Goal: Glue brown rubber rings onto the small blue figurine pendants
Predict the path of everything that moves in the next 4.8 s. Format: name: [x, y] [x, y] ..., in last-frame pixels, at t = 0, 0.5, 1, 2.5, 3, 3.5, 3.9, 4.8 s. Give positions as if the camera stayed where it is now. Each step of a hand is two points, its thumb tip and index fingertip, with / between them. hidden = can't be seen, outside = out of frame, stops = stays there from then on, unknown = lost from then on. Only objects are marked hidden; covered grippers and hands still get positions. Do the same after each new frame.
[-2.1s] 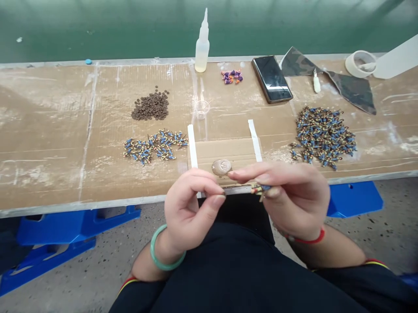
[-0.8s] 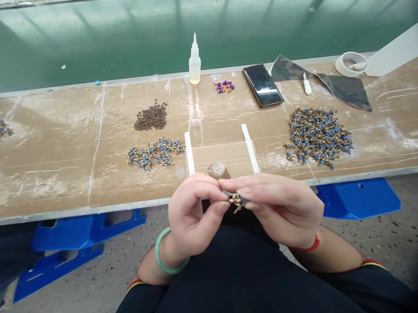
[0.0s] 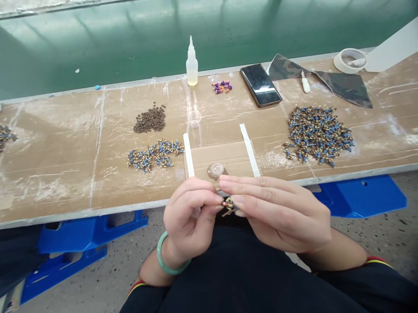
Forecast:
small blue and gold figurine pendant: [230, 205] [233, 202] [231, 204] [233, 182] [232, 187] [216, 190] [222, 186] [245, 194]
left hand: [223, 204]/[222, 205] [218, 210]/[226, 198] [216, 210]/[227, 197] [228, 203]/[215, 172] [226, 209]/[222, 187] [207, 199]/[196, 180] [210, 197]/[202, 177] [245, 209]/[225, 181]
right hand: [239, 207]/[225, 215] [224, 207]/[216, 206] [228, 214]/[227, 219] [244, 182]/[235, 182] [247, 187]/[234, 192] [246, 193]/[234, 200] [248, 197]/[233, 209] [260, 207]/[247, 209]

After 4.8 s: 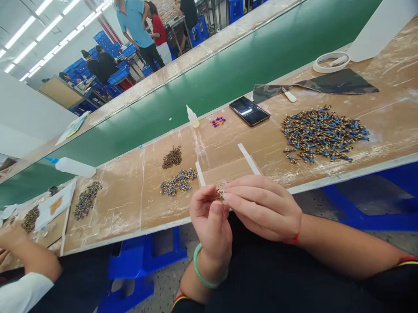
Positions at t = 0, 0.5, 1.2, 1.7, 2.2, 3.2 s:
small blue and gold figurine pendant: [221, 195] [223, 206] [217, 200] [220, 197] [219, 201] [237, 213]
left hand: [218, 202]/[211, 190] [222, 205]/[219, 201] [216, 206]/[207, 197] [216, 206]/[212, 197] [216, 209]/[214, 202] unknown

